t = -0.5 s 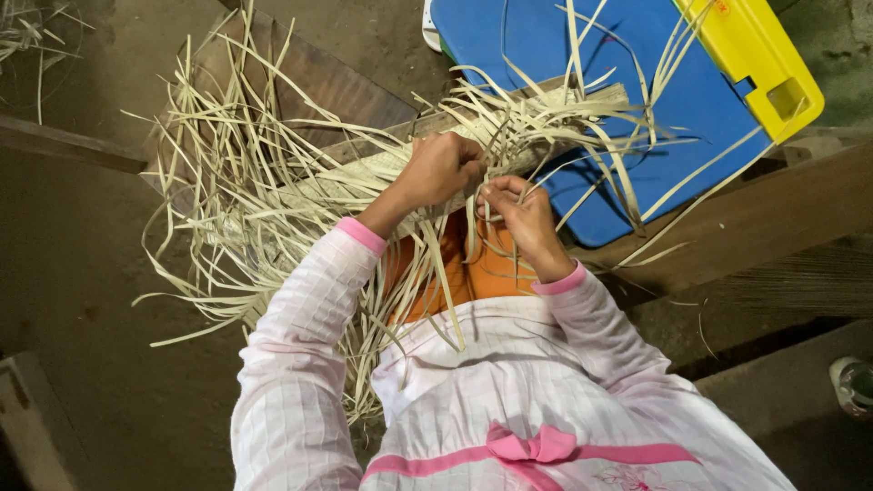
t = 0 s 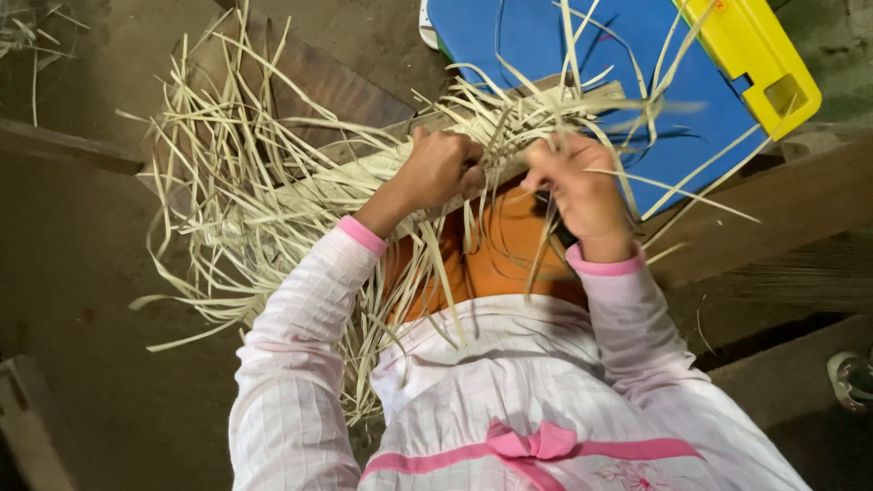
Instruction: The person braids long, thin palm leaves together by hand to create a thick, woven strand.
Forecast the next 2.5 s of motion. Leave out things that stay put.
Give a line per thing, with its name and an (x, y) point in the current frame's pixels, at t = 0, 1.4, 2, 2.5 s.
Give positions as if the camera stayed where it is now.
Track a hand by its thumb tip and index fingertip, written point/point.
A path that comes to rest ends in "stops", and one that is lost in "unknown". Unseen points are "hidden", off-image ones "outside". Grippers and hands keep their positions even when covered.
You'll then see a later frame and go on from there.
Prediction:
right hand: (521, 154)/(525, 156) (477, 201)/(482, 193) (486, 208)/(484, 198) (483, 211)/(481, 203)

